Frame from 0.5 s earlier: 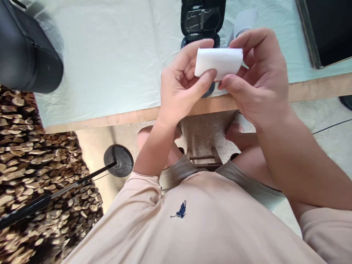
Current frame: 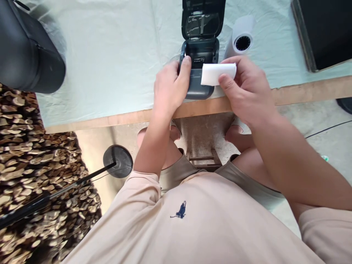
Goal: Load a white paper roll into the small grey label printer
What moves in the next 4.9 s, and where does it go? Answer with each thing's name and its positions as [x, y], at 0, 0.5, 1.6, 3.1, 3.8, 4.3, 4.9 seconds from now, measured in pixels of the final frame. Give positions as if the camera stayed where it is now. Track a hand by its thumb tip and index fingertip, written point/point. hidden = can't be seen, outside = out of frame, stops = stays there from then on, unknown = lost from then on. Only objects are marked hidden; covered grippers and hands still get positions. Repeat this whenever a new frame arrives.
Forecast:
small grey label printer: [200, 57] [198, 52] [206, 69] [208, 70] [202, 72] [206, 68] [210, 62]
white paper roll with narrow core: [217, 68] [216, 70] [215, 53] [219, 54] [203, 67] [204, 69] [208, 81]
left hand: [190, 54]/[185, 79] [186, 45]/[186, 59] [194, 65]/[193, 68] [196, 69]/[197, 67] [181, 58]/[194, 65] unknown

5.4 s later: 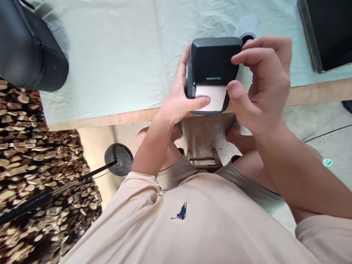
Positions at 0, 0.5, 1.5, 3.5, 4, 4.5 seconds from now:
small grey label printer: [212, 73] [209, 78] [212, 75] [216, 63] stops
white paper roll with narrow core: [211, 97] [204, 105] [206, 100] [279, 47] stops
white paper roll with wide black core: [247, 33] [247, 33] [247, 33] [247, 33] [247, 37] [271, 50]
left hand: [211, 100]/[190, 44] [203, 78]/[206, 68] [188, 73]/[195, 77] [198, 68]/[212, 56] [198, 68]/[207, 63] [200, 70]/[210, 63]
right hand: [233, 86]/[236, 57] [220, 86]/[238, 38] unknown

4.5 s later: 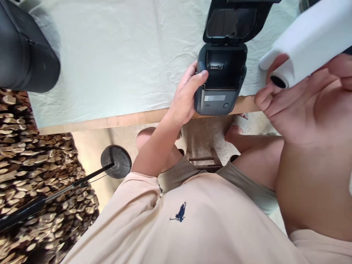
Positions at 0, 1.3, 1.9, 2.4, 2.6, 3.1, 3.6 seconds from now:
small grey label printer: [222, 67] [222, 71] [216, 72] [219, 66] [220, 65] [214, 71] [207, 83]
white paper roll with wide black core: [300, 55] [270, 62] [221, 70] [214, 81] [219, 83] [213, 88] [206, 108]
left hand: [206, 72]/[217, 64] [208, 73]/[215, 66] [209, 76]/[214, 66] [216, 83]/[215, 60] [215, 87]/[213, 55] [208, 99]/[200, 56] [196, 100]/[192, 58]
right hand: [327, 64]/[307, 50] [259, 84]/[316, 8] [232, 70]/[226, 65] [233, 94]/[228, 86] [261, 62]/[260, 29] [264, 11]/outside [227, 101]/[220, 84]

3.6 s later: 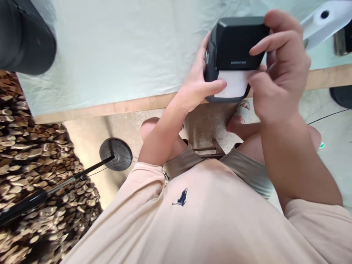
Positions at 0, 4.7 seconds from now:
small grey label printer: [234, 57] [235, 68]
white paper roll with wide black core: [232, 84] [281, 39]
left hand: [217, 78]/[215, 32] [222, 63]/[230, 58]

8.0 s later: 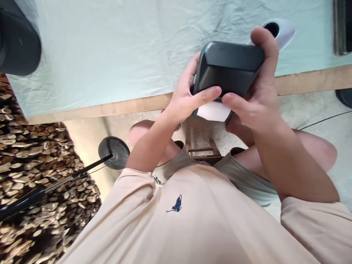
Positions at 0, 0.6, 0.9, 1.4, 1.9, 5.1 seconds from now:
small grey label printer: [227, 76] [227, 71] [226, 72] [230, 70] [233, 64] [225, 65]
white paper roll with narrow core: [213, 111] [219, 101] [212, 102] [218, 97] [234, 69] hidden
white paper roll with wide black core: [275, 34] [275, 34] [275, 34] [275, 34] [275, 34] [277, 47]
left hand: [223, 84]/[223, 55] [200, 73]/[218, 38] [199, 69]/[212, 54] [203, 50]/[231, 48] [211, 57]/[228, 43] [209, 54]/[223, 51]
right hand: [226, 99]/[256, 32] [236, 81]/[263, 21] unknown

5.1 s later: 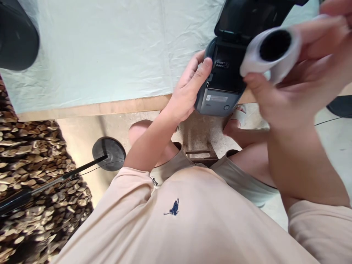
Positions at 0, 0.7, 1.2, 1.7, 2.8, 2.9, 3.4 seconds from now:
white paper roll with wide black core: [272, 55] [229, 72] [225, 78] [224, 84] [221, 98] [222, 97] [219, 93]
left hand: [209, 58]/[222, 57] [210, 58]/[226, 51] [219, 83]/[214, 43] [217, 92]/[203, 46] [203, 61]/[218, 74] [204, 66]/[214, 69] [195, 54]/[209, 65]
right hand: [254, 85]/[291, 31] [236, 83]/[239, 73] [256, 75]/[258, 52] [258, 71]/[263, 26] [236, 80]/[250, 33] [236, 79]/[253, 27] [240, 87]/[276, 7]

